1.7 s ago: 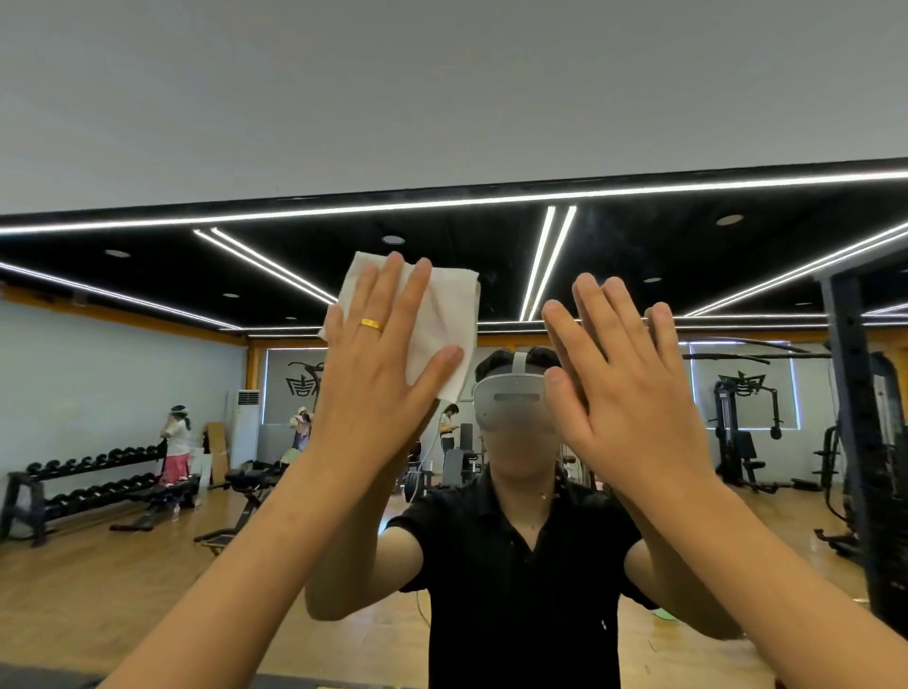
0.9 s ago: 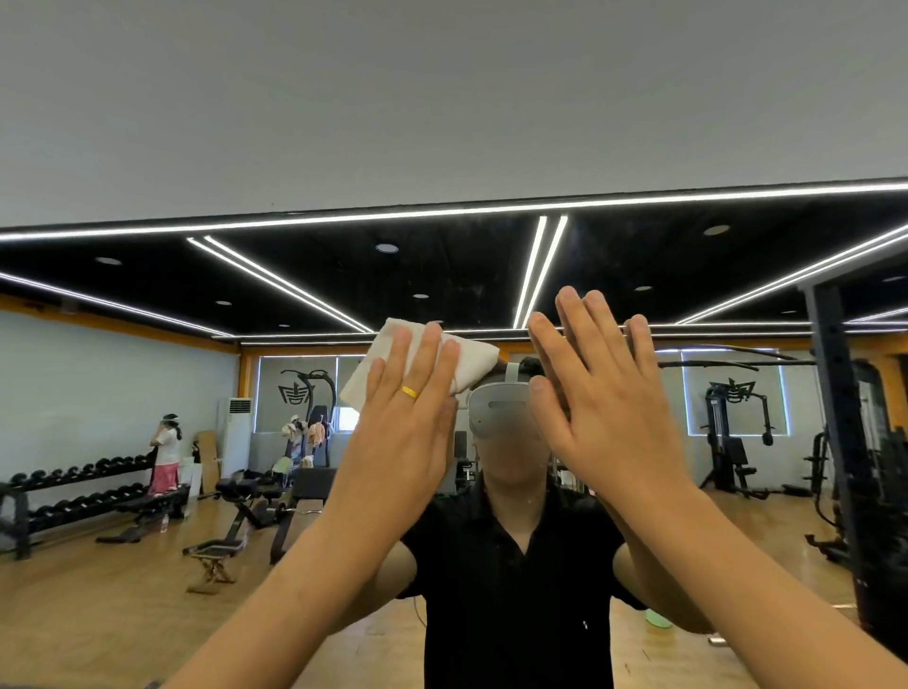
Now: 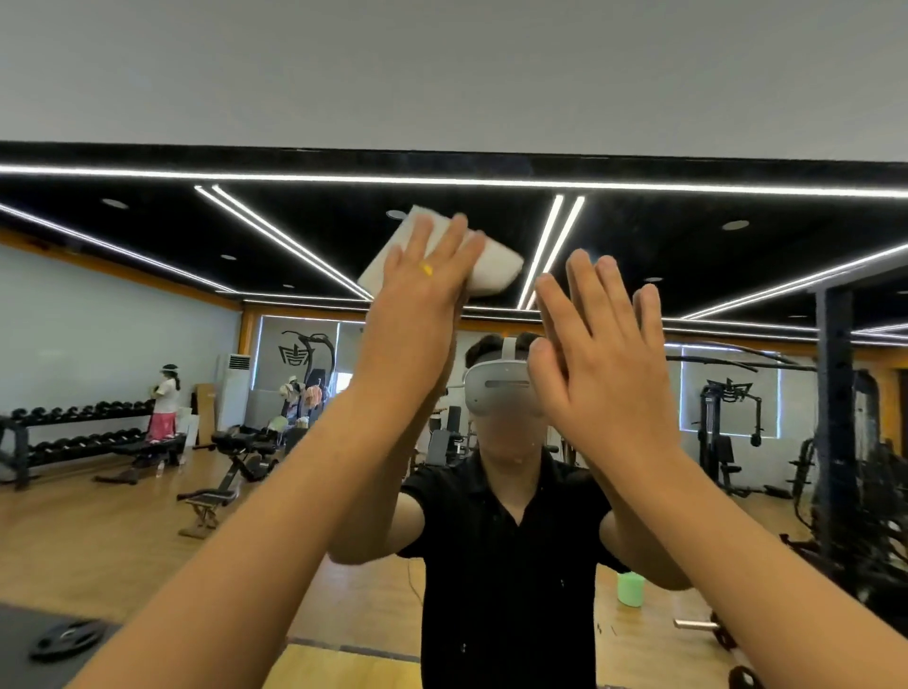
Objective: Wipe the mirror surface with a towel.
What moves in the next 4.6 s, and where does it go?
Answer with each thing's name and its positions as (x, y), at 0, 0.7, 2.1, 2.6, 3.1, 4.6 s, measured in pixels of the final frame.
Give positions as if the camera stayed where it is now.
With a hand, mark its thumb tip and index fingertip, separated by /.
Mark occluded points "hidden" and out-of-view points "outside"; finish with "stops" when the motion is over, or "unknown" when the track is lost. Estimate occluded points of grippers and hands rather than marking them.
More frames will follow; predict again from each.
white folded towel: (436, 257) (426, 275) (565, 213) (569, 280) (599, 191) (615, 353)
left hand: (455, 292)/(471, 235) (469, 309)/(473, 259) (595, 229)/(603, 189) (593, 312)/(605, 266) (630, 206)/(640, 162) (652, 383)/(652, 337)
right hand: (547, 336)/(555, 273) (544, 340)/(550, 275) (741, 379)/(728, 312) (743, 378)/(729, 309) stops

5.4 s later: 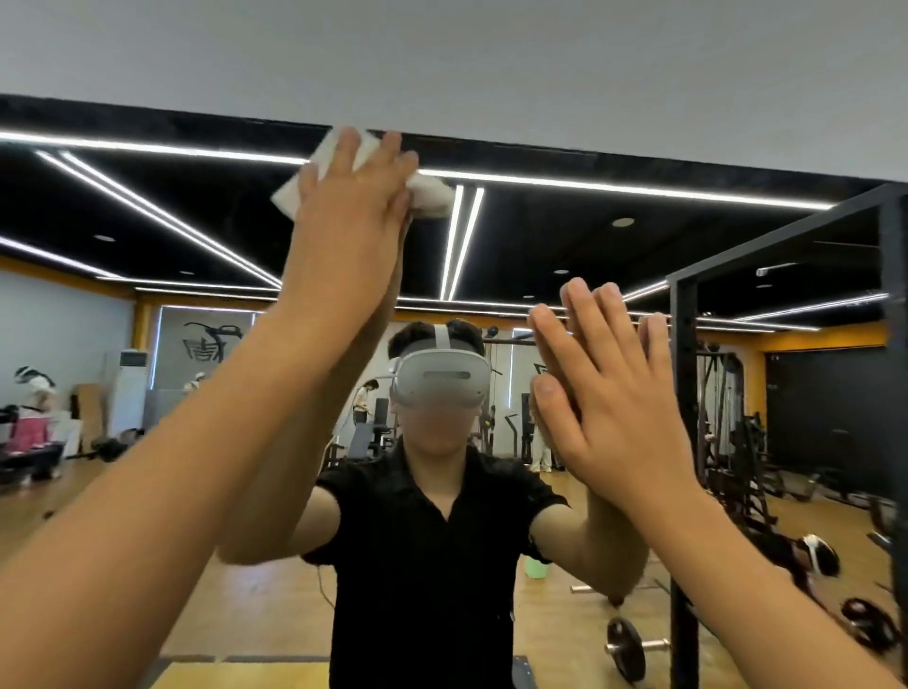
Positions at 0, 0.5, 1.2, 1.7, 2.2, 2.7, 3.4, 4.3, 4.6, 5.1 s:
white folded towel: (357, 179) (374, 312) (388, 293) (403, 187) (398, 259) (399, 322) (470, 218) (489, 319) (545, 292) (559, 202)
left hand: (397, 189)/(405, 148) (417, 339)/(420, 289) (420, 330)/(430, 275) (436, 220)/(460, 158) (425, 298)/(452, 253) (434, 363)/(450, 319) (495, 258)/(526, 216) (510, 361)/(547, 314) (583, 329)/(594, 287) (582, 218)/(610, 176)
right hand: (546, 373)/(548, 302) (548, 373)/(551, 302) (546, 373)/(551, 302) (548, 372)/(551, 301) (545, 372)/(549, 301) (548, 371)/(549, 303) (544, 375)/(549, 302) (694, 410)/(697, 336) stops

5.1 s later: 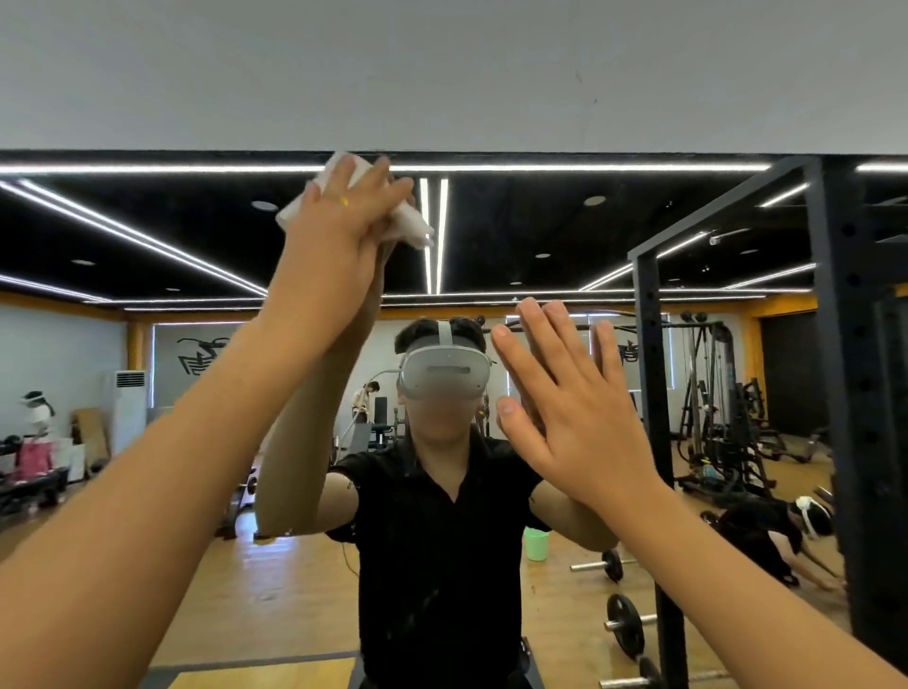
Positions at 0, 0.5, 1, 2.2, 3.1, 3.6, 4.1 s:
white folded towel: (352, 205) (321, 359) (355, 247) (349, 350) (388, 319) (439, 270) (494, 220)
left hand: (376, 218)/(402, 175) (357, 397)/(386, 357) (382, 275)/(406, 236) (393, 384)/(402, 336) (403, 357)/(445, 302) (465, 311)/(480, 254) (519, 228)/(532, 169)
right hand: (510, 392)/(508, 321) (509, 391)/(510, 321) (509, 391)/(509, 321) (511, 391)/(510, 320) (509, 394)/(510, 323) (518, 394)/(509, 326) (647, 358)/(641, 293)

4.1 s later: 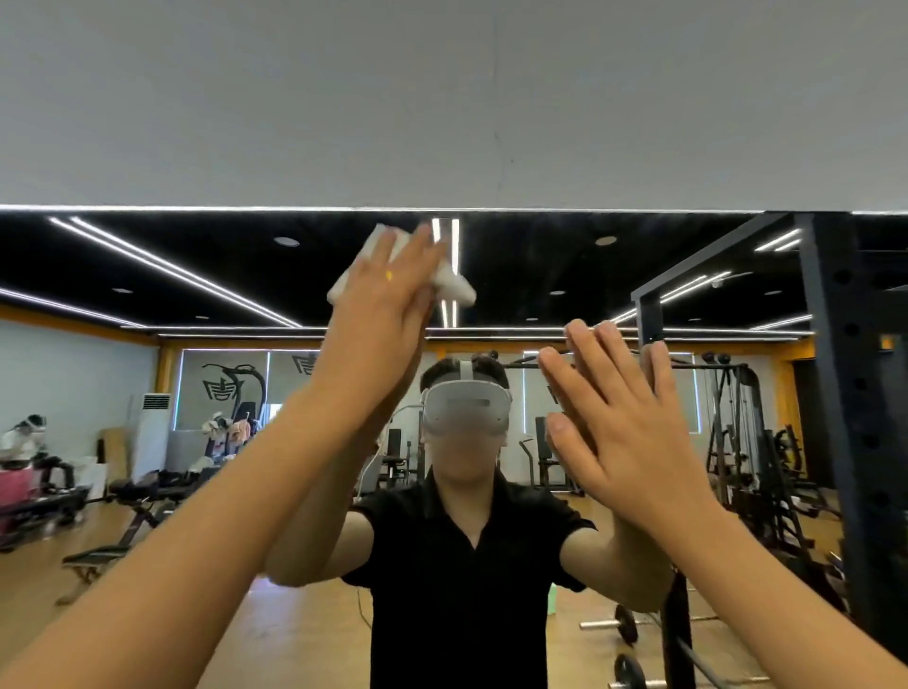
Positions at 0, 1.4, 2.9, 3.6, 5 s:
white folded towel: (399, 271) (427, 339) (496, 261) (538, 356) (568, 344)
left hand: (423, 280)/(436, 225) (454, 360)/(471, 311) (523, 281)/(538, 237) (568, 374)/(573, 324) (589, 391)/(607, 346)
right hand: (555, 411)/(552, 344) (558, 412)/(554, 347) (661, 400)/(659, 330) (695, 400)/(692, 333) (690, 401)/(694, 334)

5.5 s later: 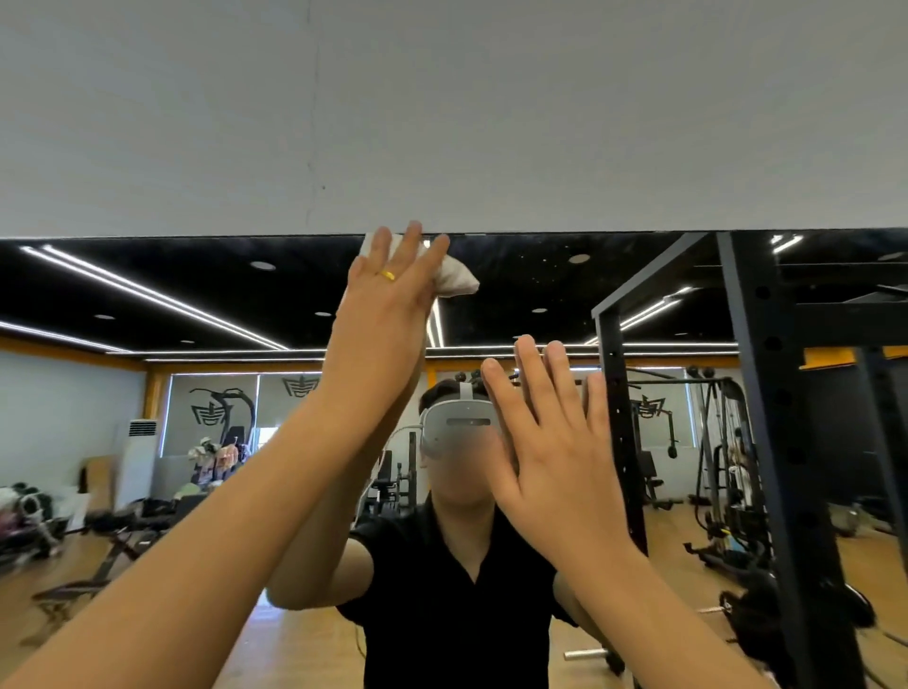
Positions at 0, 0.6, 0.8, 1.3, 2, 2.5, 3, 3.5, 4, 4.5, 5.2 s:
white folded towel: (409, 267) (406, 264) (410, 267) (391, 417) (526, 273) (487, 320) (538, 293) (550, 270) (516, 375) (538, 336) (539, 355)
left hand: (419, 294)/(434, 242) (421, 282)/(435, 241) (419, 294)/(434, 242) (415, 447)/(422, 389) (554, 283)/(563, 242) (515, 334)/(520, 291) (547, 323)/(566, 275) (566, 282)/(583, 242) (550, 401)/(558, 355) (568, 352)/(577, 306) (572, 367)/(577, 319)
right hand: (490, 426)/(496, 355) (492, 425)/(497, 357) (491, 425)/(494, 355) (533, 416)/(542, 340) (626, 430)/(622, 361) stops

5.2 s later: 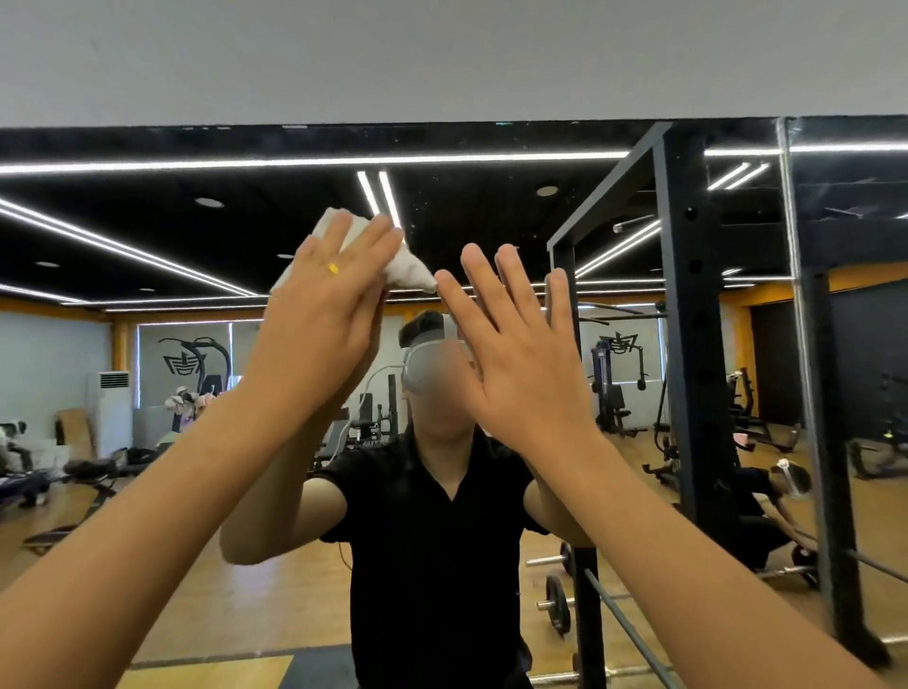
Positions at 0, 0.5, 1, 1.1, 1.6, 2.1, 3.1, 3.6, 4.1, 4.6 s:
white folded towel: (350, 260) (371, 237) (341, 248) (367, 227) (376, 216) (453, 172) (409, 163) (379, 158) (462, 236) (544, 192)
left hand: (383, 272)/(397, 222) (382, 277)/(407, 200) (374, 269)/(393, 221) (401, 246)/(417, 198) (391, 235)/(405, 193) (461, 186)/(480, 145) (409, 155)/(429, 116) (386, 161)/(395, 118) (473, 254)/(490, 203) (550, 216)/(575, 152)
right hand: (451, 335)/(451, 267) (452, 336)/(454, 267) (451, 339)/(452, 269) (474, 345)/(470, 273) (572, 365)/(569, 296) stops

